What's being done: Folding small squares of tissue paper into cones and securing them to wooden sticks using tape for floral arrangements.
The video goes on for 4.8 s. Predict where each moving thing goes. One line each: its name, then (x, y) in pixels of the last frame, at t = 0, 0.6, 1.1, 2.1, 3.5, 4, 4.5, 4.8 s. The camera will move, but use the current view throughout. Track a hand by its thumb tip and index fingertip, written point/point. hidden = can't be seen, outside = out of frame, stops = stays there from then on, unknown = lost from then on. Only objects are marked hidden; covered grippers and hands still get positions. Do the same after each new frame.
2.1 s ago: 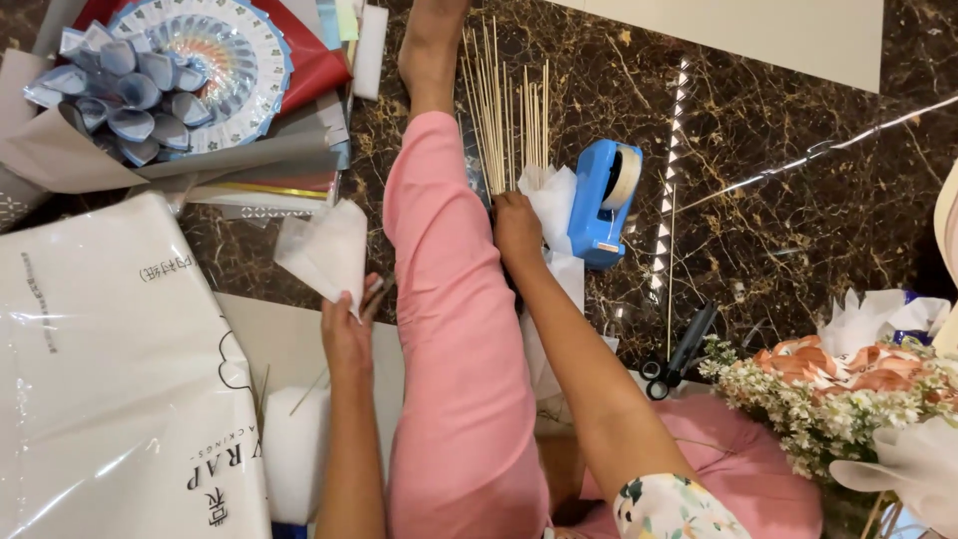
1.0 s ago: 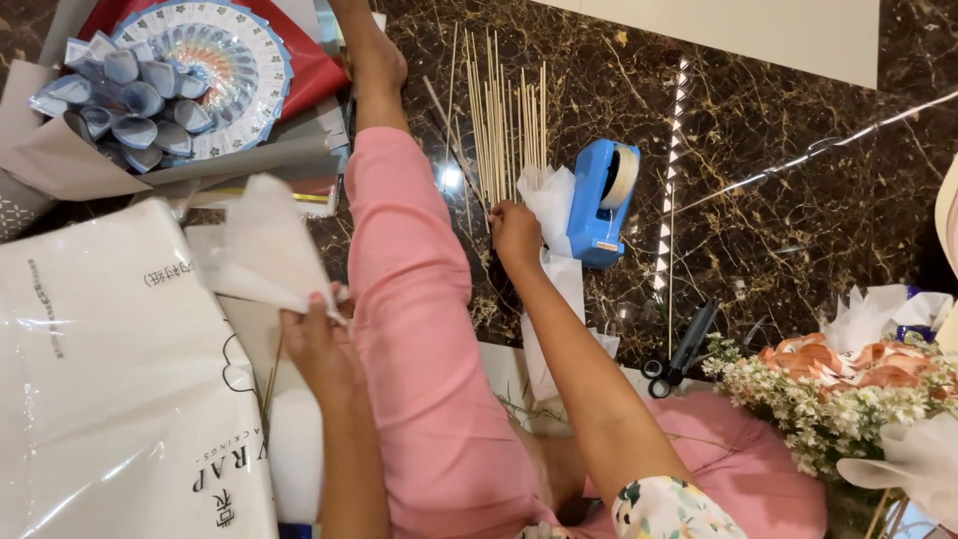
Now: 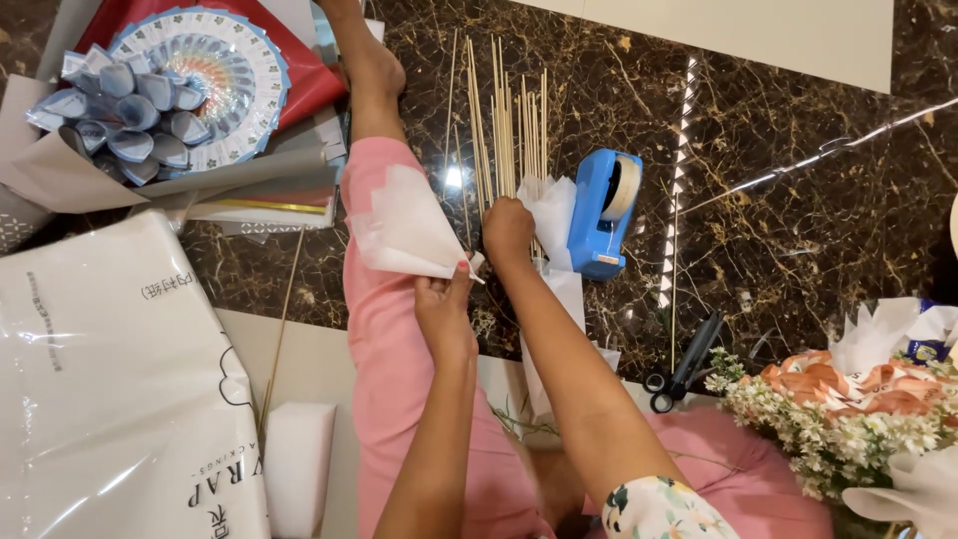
white tissue paper cone: (409, 228) (412, 225) (414, 224) (459, 206) (498, 239) (493, 239) (483, 248) (465, 329)
thin wooden stick: hidden hidden hidden (547, 361) (627, 431) (625, 426) (624, 409) (657, 388)
left hand: (462, 262)/(434, 255) (464, 261)/(437, 252) (463, 260)/(439, 252) (502, 274)/(481, 257) (532, 305)/(504, 273) (534, 304)/(504, 270) (528, 305)/(504, 279) (525, 320)/(523, 305)
right hand: (497, 212)/(499, 217) (504, 215)/(500, 220) (494, 217)/(500, 225) (600, 466)/(593, 446) (550, 334)/(550, 321) (545, 331)/(551, 316) (545, 325)/(545, 315) (559, 349)/(558, 338)

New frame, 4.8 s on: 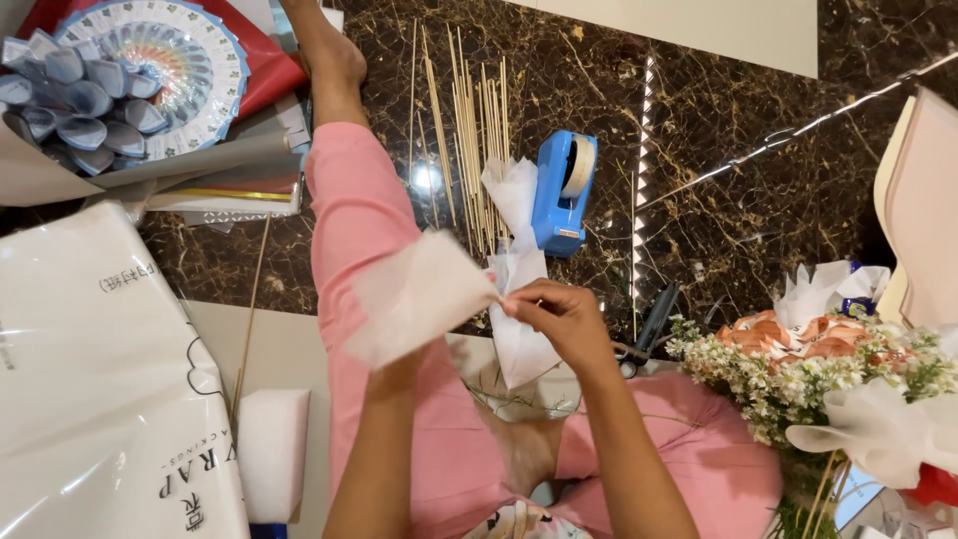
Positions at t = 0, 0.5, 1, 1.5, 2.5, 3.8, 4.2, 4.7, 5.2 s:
white tissue paper cone: (419, 296) (428, 380) (476, 375) (482, 340) (519, 324) (518, 310) (519, 304) (522, 312) (512, 300)
thin wooden stick: (599, 338) (617, 307) (636, 295) (607, 280) (649, 257) (668, 267) (669, 273) (666, 276) (678, 273)
left hand: (475, 283)/(474, 272) (500, 337)/(497, 345) (535, 347)/(535, 345) (537, 310)/(532, 314) (569, 295)/(565, 299) (568, 292)/(570, 300) (571, 292)/(572, 298) (576, 290)/(568, 289) (566, 282)/(569, 282)
right hand: (509, 310)/(508, 299) (524, 344)/(520, 342) (559, 335)/(554, 336) (587, 226)/(588, 224) (579, 226)/(580, 219) (591, 292)/(604, 279) (587, 295)/(611, 296) (579, 292)/(599, 293) (574, 287)/(597, 267)

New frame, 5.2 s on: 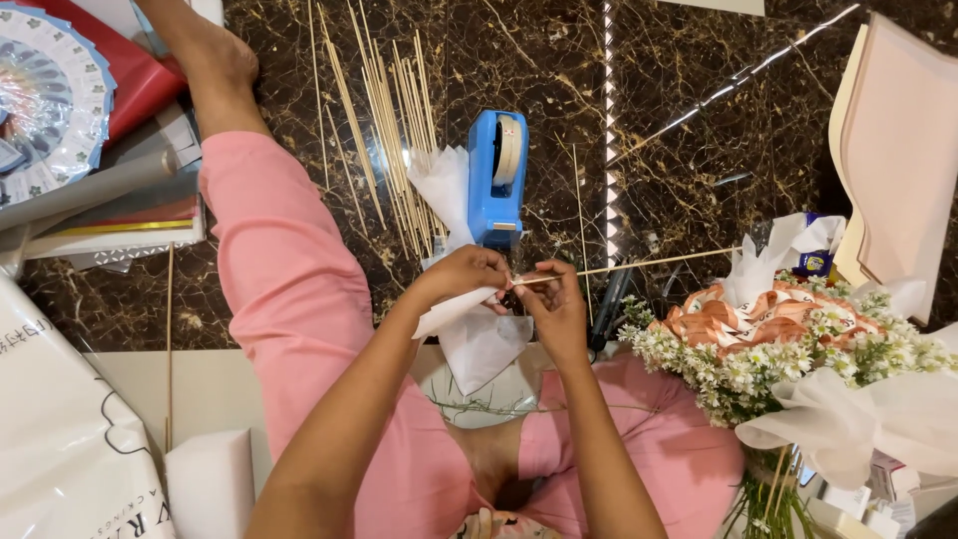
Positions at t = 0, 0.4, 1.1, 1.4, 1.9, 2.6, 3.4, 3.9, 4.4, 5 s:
white tissue paper cone: (451, 311) (448, 307) (437, 307) (447, 311) (449, 327) (446, 331) (442, 331) (442, 331) (382, 367) (239, 480)
thin wooden stick: (624, 266) (624, 261) (633, 250) (625, 259) (615, 263) (606, 281) (590, 302) (597, 295) (579, 301) (522, 361)
left hand: (507, 286)/(511, 285) (499, 276)/(503, 273) (497, 272)/(498, 271) (498, 272)/(501, 269) (489, 285)/(494, 276) (490, 294)/(494, 292) (482, 291)/(487, 291) (484, 291)/(488, 290) (454, 301)/(463, 294) (393, 422)/(405, 413)
right hand: (517, 290)/(539, 266) (514, 283)/(547, 249) (514, 279)/(580, 252) (517, 278)/(581, 258) (504, 277)/(579, 256) (504, 242)/(510, 243) (502, 238)/(506, 241) (500, 241)/(507, 247) (477, 251)/(480, 236) (380, 357)/(376, 346)

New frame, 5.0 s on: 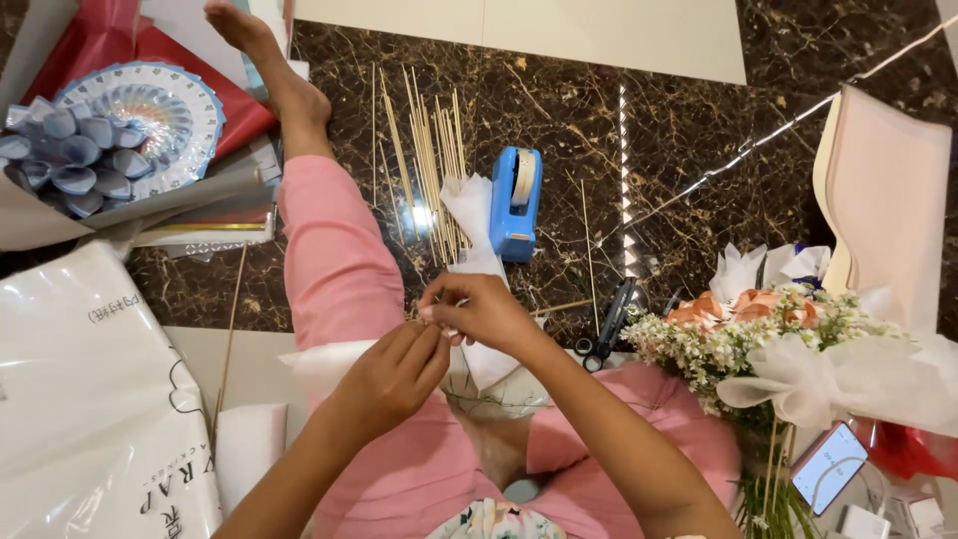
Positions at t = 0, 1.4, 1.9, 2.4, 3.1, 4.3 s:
white tissue paper cone: (326, 367) (285, 426) (300, 479) (350, 334) (369, 448) (384, 353)
thin wooden stick: (542, 311) (576, 399) (533, 490) hidden hidden (514, 479)
left hand: (439, 340)/(449, 336) (425, 402)/(414, 375) (462, 430)/(451, 418) (470, 427)/(425, 349) (469, 402)/(466, 369) (466, 396)/(446, 372)
right hand: (428, 313)/(424, 304) (464, 402)/(463, 325) (463, 440)/(431, 347) (492, 390)/(553, 312) (493, 403)/(553, 301) (484, 402)/(508, 367)

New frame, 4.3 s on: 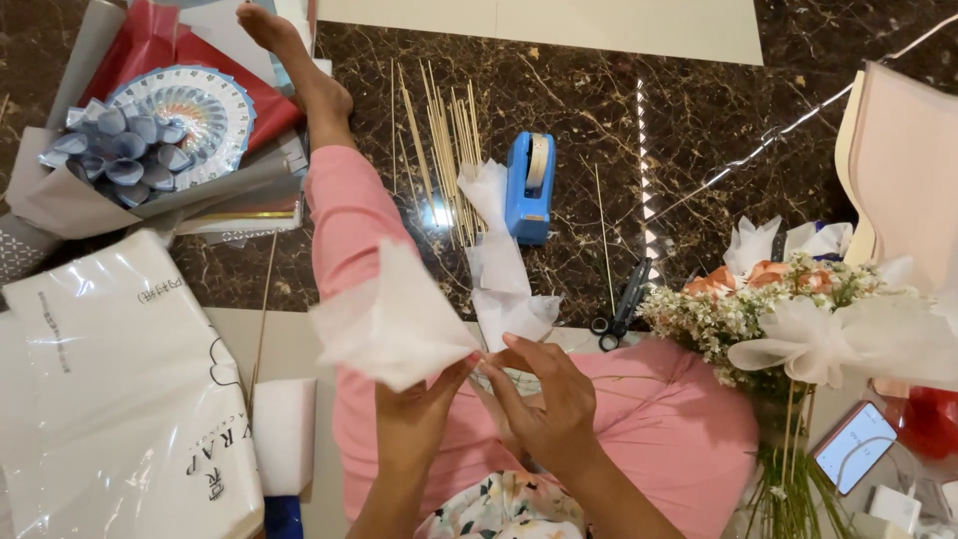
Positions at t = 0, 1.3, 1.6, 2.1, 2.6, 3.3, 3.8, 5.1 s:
white tissue paper cone: (392, 325) (386, 435) (394, 389) (380, 410) (372, 432) (370, 412) (425, 297) (390, 357)
left hand: (471, 368)/(453, 347) (489, 406)/(487, 396) (506, 402)/(469, 332) (495, 385)/(476, 368) (474, 406)/(477, 407) (460, 404)/(467, 414) (488, 380)/(481, 364) (501, 374)/(486, 355)
right hand: (488, 371)/(509, 334) (493, 394)/(483, 387) (507, 366)/(505, 350) (500, 383)/(496, 367) (492, 404)/(485, 392) (485, 414)/(488, 405) (502, 381)/(510, 372) (506, 380)/(502, 365)

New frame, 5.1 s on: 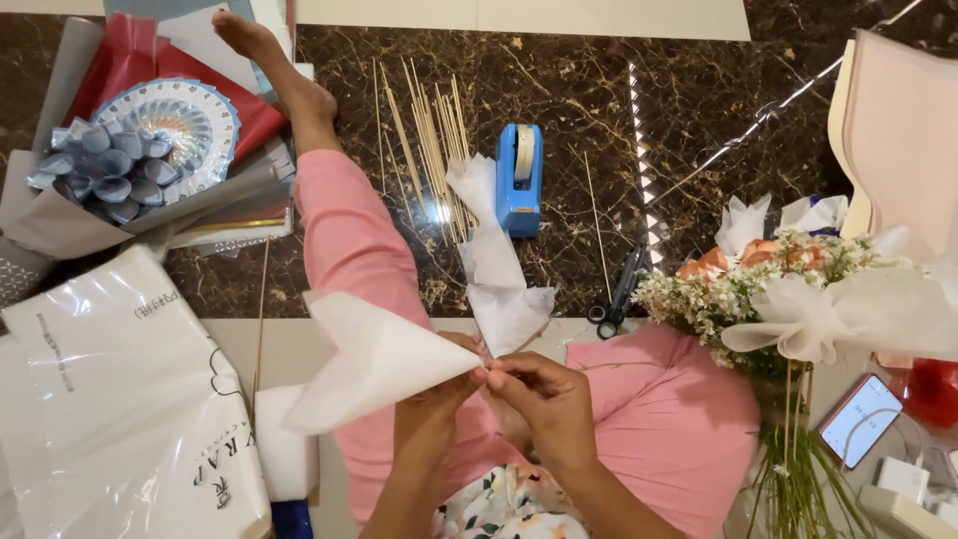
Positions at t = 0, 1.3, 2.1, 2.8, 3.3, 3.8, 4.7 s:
white tissue paper cone: (374, 364) (476, 316) (483, 339) (624, 321) (663, 326) (629, 278) (593, 148)
thin wooden stick: hidden (528, 444) (566, 450) (603, 456) (612, 454) (606, 438) (570, 288)
left hand: (487, 376)/(472, 357) (487, 405)/(487, 380) (539, 390)/(523, 346) (557, 358)/(566, 334) (594, 372)/(588, 341) (571, 329)/(564, 327) (501, 338)/(459, 316)
right hand: (494, 381)/(490, 366) (508, 403)/(497, 391) (549, 395)/(553, 395) (622, 349)/(638, 320) (622, 350)/(663, 304) (611, 424)/(611, 408) (574, 264)/(581, 252)

